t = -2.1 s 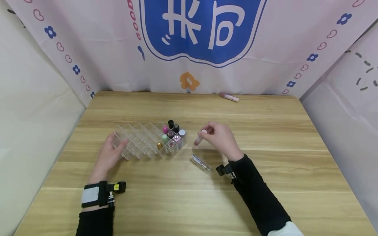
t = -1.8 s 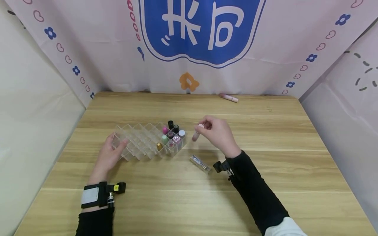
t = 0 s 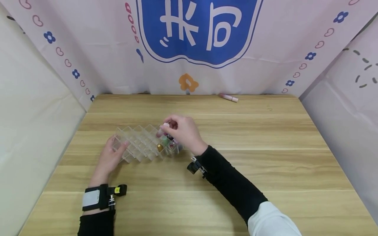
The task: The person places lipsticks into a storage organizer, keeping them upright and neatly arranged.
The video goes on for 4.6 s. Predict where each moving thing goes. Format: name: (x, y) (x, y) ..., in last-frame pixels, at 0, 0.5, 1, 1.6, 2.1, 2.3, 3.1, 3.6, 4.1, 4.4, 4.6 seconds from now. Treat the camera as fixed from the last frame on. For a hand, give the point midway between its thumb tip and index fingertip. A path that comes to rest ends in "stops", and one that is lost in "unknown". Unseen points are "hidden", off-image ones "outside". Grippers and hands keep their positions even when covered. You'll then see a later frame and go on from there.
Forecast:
right hand: (157, 126) (155, 130) (152, 131) (153, 133) (154, 134) (154, 134) (155, 134) (167, 137) (181, 143) (190, 152) (193, 157)

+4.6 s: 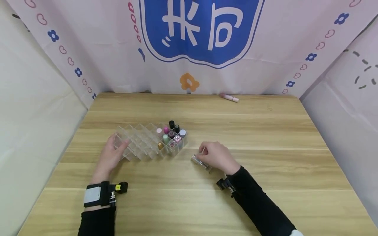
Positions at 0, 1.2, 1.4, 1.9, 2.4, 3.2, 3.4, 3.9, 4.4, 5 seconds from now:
silver lipstick tube: (200, 163) (201, 161) (199, 160) (198, 149) (179, 137) (161, 132) (158, 134) (156, 135) (154, 137) (153, 139)
right hand: (193, 155) (201, 167) (200, 163) (194, 149) (176, 137) (154, 132) (150, 133) (148, 135) (147, 135) (146, 138)

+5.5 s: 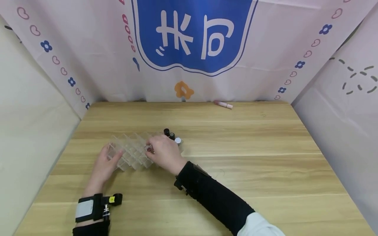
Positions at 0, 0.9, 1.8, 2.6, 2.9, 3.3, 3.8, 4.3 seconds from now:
right hand: (142, 149) (144, 148) (196, 120) (225, 107) (226, 104) (224, 105) stops

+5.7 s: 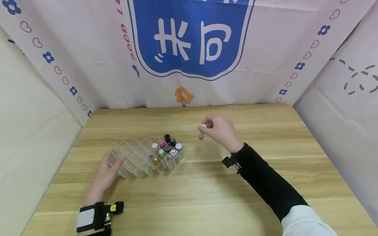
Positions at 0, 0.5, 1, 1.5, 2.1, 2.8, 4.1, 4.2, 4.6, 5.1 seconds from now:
pink lipstick with pale cap: (203, 131) (185, 140) (168, 147) (152, 154) (145, 156) (142, 161) stops
right hand: (195, 128) (178, 136) (161, 143) (144, 151) (137, 152) (134, 160) (145, 151) (149, 149) (170, 142) (179, 144)

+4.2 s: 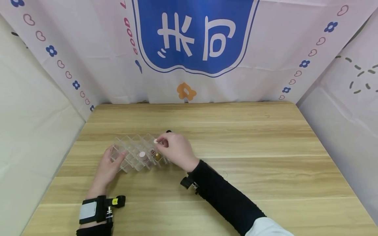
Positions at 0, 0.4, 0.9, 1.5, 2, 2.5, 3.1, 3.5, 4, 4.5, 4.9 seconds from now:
pink lipstick with pale cap: (157, 143) (157, 143) (157, 143) (157, 143) (157, 144) (163, 144) (173, 145) (180, 145) (189, 146) (197, 146) (202, 146)
silver lipstick tube: (152, 153) (152, 153) (152, 153) (152, 153) (153, 154) (159, 154) (168, 155) (176, 155) (184, 156) (192, 155) (197, 155)
pink lipstick with pale cap: (143, 157) (143, 157) (143, 157) (143, 157) (144, 157) (150, 157) (160, 157) (167, 158) (175, 159) (185, 158) (190, 158)
left hand: (116, 147) (116, 146) (115, 147) (113, 146) (113, 146) (120, 145) (129, 144) (137, 145) (145, 145) (152, 145) (157, 145)
right hand: (151, 144) (171, 138) (181, 140) (181, 148) (179, 145) (185, 147) (194, 149) (201, 150) (210, 151) (217, 151) (222, 151)

